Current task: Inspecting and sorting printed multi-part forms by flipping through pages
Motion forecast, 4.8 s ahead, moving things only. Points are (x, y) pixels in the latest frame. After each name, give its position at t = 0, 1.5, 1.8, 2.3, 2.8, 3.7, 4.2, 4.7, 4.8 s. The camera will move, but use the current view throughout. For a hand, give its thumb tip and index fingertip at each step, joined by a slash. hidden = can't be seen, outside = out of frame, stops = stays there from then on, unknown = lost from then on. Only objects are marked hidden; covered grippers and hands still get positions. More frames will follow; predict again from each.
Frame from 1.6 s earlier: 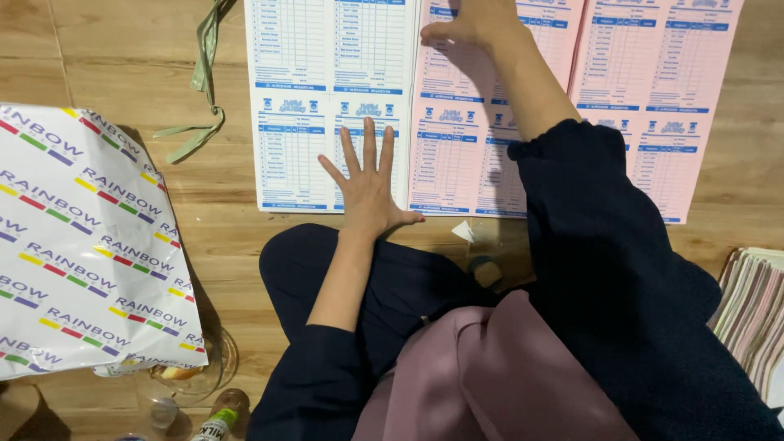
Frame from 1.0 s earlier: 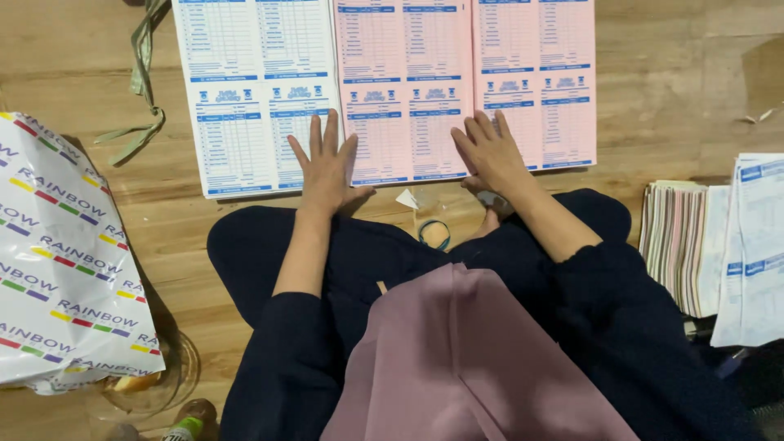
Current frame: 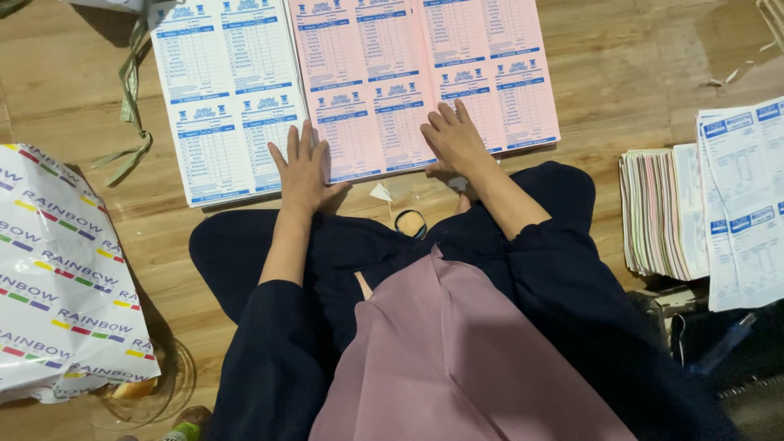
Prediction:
white printed form sheet: (230, 92) (230, 92) (230, 92) (230, 92) (230, 92) (232, 73) (372, 76) (322, 40) (322, 40)
pink printed form sheet: (490, 67) (490, 67) (490, 67) (490, 67) (490, 69) (486, 72) (485, 48) (387, 73) (373, 83)
left hand: (348, 187)/(325, 143) (397, 231)/(393, 210) (305, 177)/(301, 170) (275, 197)/(249, 149) (267, 200)/(240, 156) (238, 152)/(243, 127) (372, 149)/(390, 131) (404, 180)/(397, 162) (402, 199)/(395, 185)
right hand: (428, 173)/(424, 128) (420, 212)/(422, 198) (478, 139)/(485, 130) (499, 159)/(502, 110) (515, 127)/(520, 122) (516, 117)/(520, 104) (497, 89)/(497, 71) (378, 126)/(367, 122) (365, 141)/(356, 136)

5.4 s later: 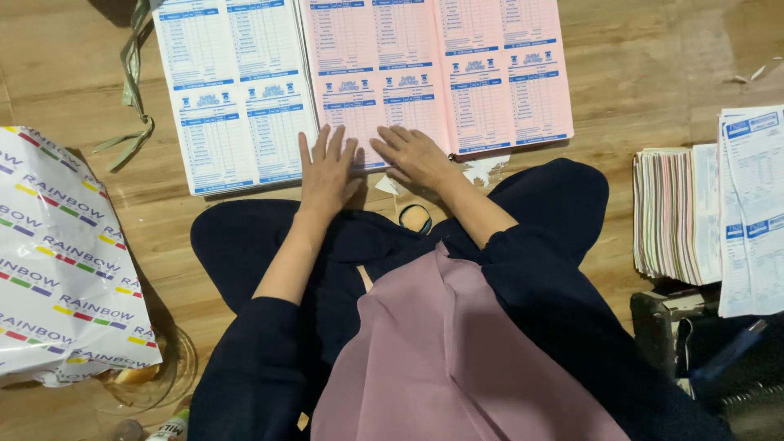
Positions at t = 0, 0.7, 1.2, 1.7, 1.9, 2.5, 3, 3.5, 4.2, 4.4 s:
white printed form sheet: (238, 83) (238, 83) (238, 83) (237, 79) (232, 77) (350, 74) (338, 75) hidden hidden hidden
pink printed form sheet: (505, 67) (505, 67) (505, 67) (504, 63) (504, 65) (502, 59) (436, 59) (374, 79) stops
left hand: (356, 181)/(354, 143) (351, 181)/(333, 137) (267, 195)/(245, 135) (246, 177)/(249, 164) (232, 164)/(238, 145) (361, 137)/(386, 109) (412, 161)/(413, 132) (351, 197)/(350, 186) (346, 175)/(335, 148) (345, 178)/(330, 134)
right hand: (388, 174)/(373, 142) (424, 172)/(424, 113) (506, 124)/(511, 110) (519, 135)/(520, 131) (515, 144)/(515, 139) (534, 108)/(524, 89) (422, 112)/(415, 99) (381, 161)/(362, 143) (424, 170)/(419, 123) (424, 168)/(425, 111)

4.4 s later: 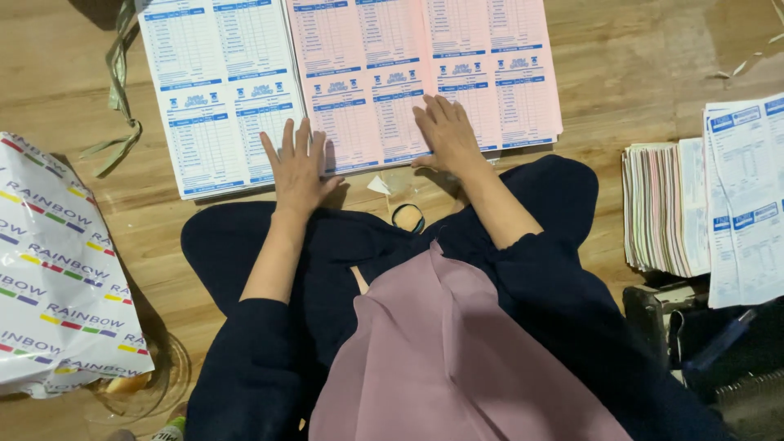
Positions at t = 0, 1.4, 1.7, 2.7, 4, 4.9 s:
white printed form sheet: (223, 86) (224, 66) (252, 55) hidden hidden hidden
pink printed form sheet: (492, 67) (503, 62) (504, 62) (392, 63) (382, 93) (382, 93)
white printed form sheet: hidden hidden (214, 145) (214, 145) (225, 77) (284, 46)
left hand: (338, 180)/(322, 136) (227, 161)/(225, 155) (289, 124)/(303, 105) (392, 177)/(395, 177) (238, 183)/(233, 178) (293, 100)/(300, 78)
right hand: (417, 168)/(417, 112) (508, 109)/(519, 105) (517, 100)/(515, 97) (371, 135)/(358, 125) (502, 126)/(509, 122) (497, 125)/(515, 127)

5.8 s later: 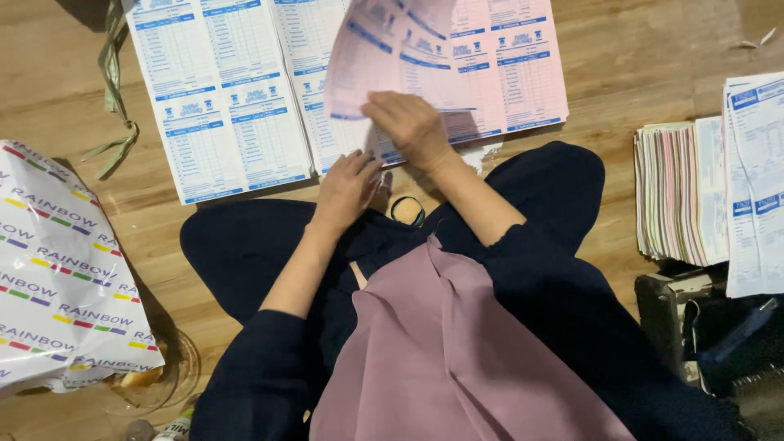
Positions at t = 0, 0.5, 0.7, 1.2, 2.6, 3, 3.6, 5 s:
pink printed form sheet: (394, 59) (360, 80) (357, 81) (361, 79) hidden hidden hidden hidden
white printed form sheet: (223, 88) (223, 88) (223, 88) (218, 84) (322, 165) hidden hidden hidden
pink printed form sheet: (512, 64) (512, 64) (512, 64) (492, 64) (368, 71) (353, 81) (355, 78) (347, 72)
left hand: (375, 182)/(378, 163) (253, 196)/(234, 154) (246, 186)/(242, 171) (233, 176)/(226, 175) (408, 197)/(405, 180) (352, 188)/(333, 150) (348, 174)/(317, 119) (347, 164)/(302, 99)
right hand: (372, 113)/(365, 110) (357, 164)/(346, 156) (366, 161)/(359, 137) (495, 127)/(495, 114) (362, 136)/(350, 126) (379, 132)/(389, 84) (408, 88)/(418, 59) (380, 22)/outside

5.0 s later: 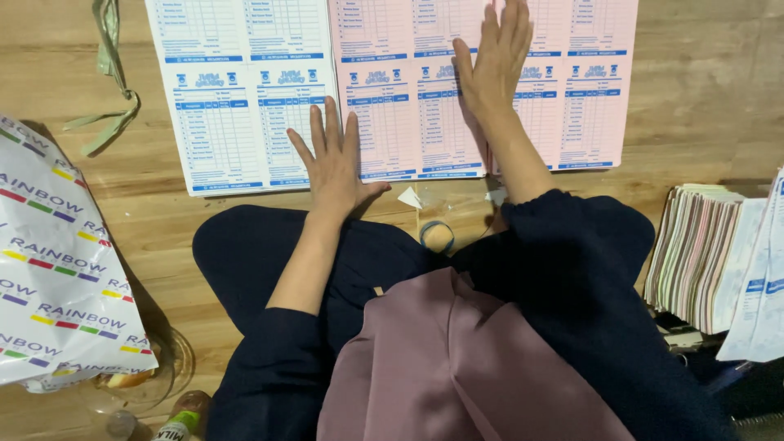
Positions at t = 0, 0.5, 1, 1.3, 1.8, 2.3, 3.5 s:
pink printed form sheet: (407, 83) (406, 59) (410, 62) stops
white printed form sheet: (251, 86) (251, 86) (251, 86) (251, 86) (251, 86) (251, 86) (250, 65)
pink printed form sheet: (566, 80) (566, 80) (566, 80) (566, 80) (566, 80) (566, 80) (552, 69)
left hand: (387, 184)/(351, 108) (389, 189)/(376, 113) (388, 191)/(369, 109) (382, 188)/(361, 111) (369, 185)/(355, 132) (367, 189)/(353, 145) (259, 176)/(261, 181)

